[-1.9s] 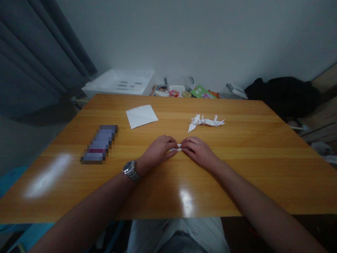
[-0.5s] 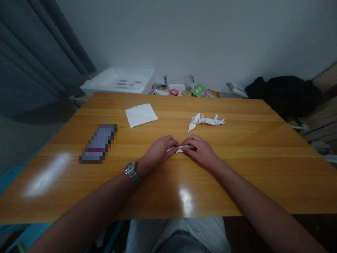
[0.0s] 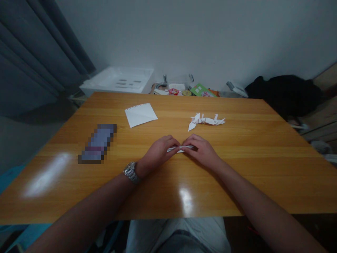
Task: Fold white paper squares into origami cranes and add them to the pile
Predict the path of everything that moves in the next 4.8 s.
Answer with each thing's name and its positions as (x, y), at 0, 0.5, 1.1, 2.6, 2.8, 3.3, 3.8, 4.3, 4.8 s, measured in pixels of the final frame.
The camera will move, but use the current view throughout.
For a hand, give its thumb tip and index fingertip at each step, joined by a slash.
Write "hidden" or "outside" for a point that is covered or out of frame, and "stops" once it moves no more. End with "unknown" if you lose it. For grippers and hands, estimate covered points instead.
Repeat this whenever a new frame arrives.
left hand: (181, 150)/(180, 149) (180, 148)/(181, 148) (178, 146)/(178, 146) (182, 147)/(181, 148) (181, 147)/(181, 147) (182, 149)/(181, 147) (179, 147)/(179, 147) (176, 144)/(176, 144) (176, 145)/(177, 145)
right hand: (182, 149)/(183, 149) (184, 147)/(184, 148) (186, 145)/(186, 145) (186, 146)/(185, 147) (186, 146)/(184, 147) (187, 145)/(186, 146) (185, 149)/(183, 146) (190, 141)/(190, 142) (189, 142)/(189, 143)

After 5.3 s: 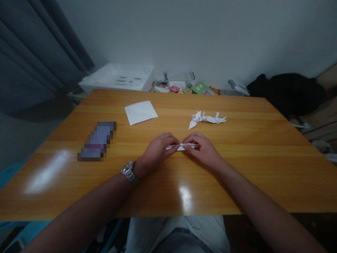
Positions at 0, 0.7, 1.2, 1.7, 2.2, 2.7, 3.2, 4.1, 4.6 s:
left hand: (179, 146)/(179, 147) (180, 146)/(179, 146) (179, 149)/(182, 148) (178, 147)/(179, 147) (179, 147)/(178, 146) (178, 147)/(178, 146) (179, 151)/(177, 150) (181, 156)/(181, 148) (179, 151)/(180, 148)
right hand: (185, 146)/(185, 146) (185, 144)/(185, 145) (186, 142)/(185, 146) (184, 146)/(183, 146) (184, 145)/(183, 147) (183, 147)/(182, 147) (184, 152)/(181, 152) (188, 151)/(183, 146) (185, 148)/(180, 146)

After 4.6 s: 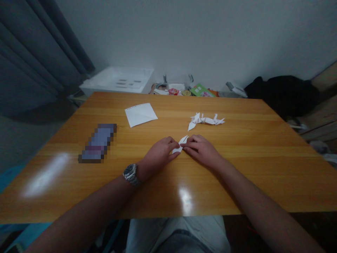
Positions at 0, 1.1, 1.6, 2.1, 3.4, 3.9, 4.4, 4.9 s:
partly folded white paper crane: (180, 145) (178, 156) (178, 156) (177, 152) (183, 144) stops
left hand: (179, 153)/(179, 149) (177, 149)/(176, 142) (177, 149)/(178, 142) (177, 144)/(176, 134) (177, 142)/(175, 142) (178, 145)/(176, 146) (181, 143)/(177, 142) (179, 140)/(177, 143)
right hand: (185, 149)/(180, 147) (180, 156)/(184, 155) (180, 157)/(183, 153) (180, 153)/(180, 151) (187, 144)/(185, 145) (183, 147)/(183, 148) (185, 144)/(185, 145) (186, 144)/(185, 145)

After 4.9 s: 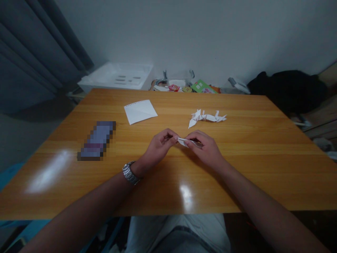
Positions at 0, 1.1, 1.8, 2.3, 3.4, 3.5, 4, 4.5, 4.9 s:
partly folded white paper crane: (183, 142) (183, 143) (183, 142) (182, 141) (176, 139) (177, 140) (178, 142) stops
right hand: (186, 142)/(185, 142) (185, 143)/(184, 142) (185, 144)/(184, 144) (187, 140)/(186, 143) (183, 146)/(182, 149) (183, 146)/(182, 151) stops

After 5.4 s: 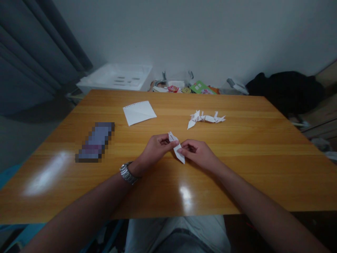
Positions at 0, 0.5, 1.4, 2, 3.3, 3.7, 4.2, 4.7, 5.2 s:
left hand: (180, 143)/(178, 145) (176, 139)/(176, 146) (178, 141)/(176, 145) (180, 149)/(180, 137) (176, 151)/(179, 145) (177, 150)/(180, 145) (178, 147)/(179, 146) stops
right hand: (179, 150)/(179, 151) (178, 150)/(180, 152) (179, 151)/(179, 150) (183, 146)/(182, 143) (186, 149)/(180, 147) (185, 149)/(180, 149) (184, 149)/(179, 148) (184, 146)/(180, 147) (183, 145)/(182, 147)

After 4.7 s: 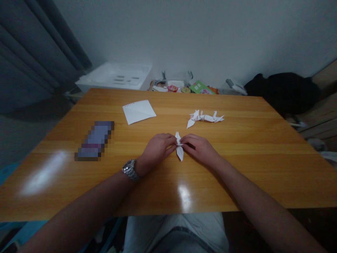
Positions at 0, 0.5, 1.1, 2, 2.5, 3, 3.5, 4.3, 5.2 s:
left hand: (178, 147)/(178, 145) (178, 144)/(177, 144) (176, 143)/(175, 141) (177, 145)/(179, 139) (178, 145)/(177, 143) (177, 152)/(179, 142) (178, 153)/(179, 144) (176, 154)/(179, 145) (177, 152)/(178, 146)
right hand: (183, 145)/(180, 146) (182, 144)/(181, 146) (181, 144)/(182, 143) (182, 146)/(178, 143) (183, 148)/(180, 137) (183, 148)/(178, 138) (182, 152)/(179, 138) (179, 155)/(176, 138) (185, 146)/(183, 134)

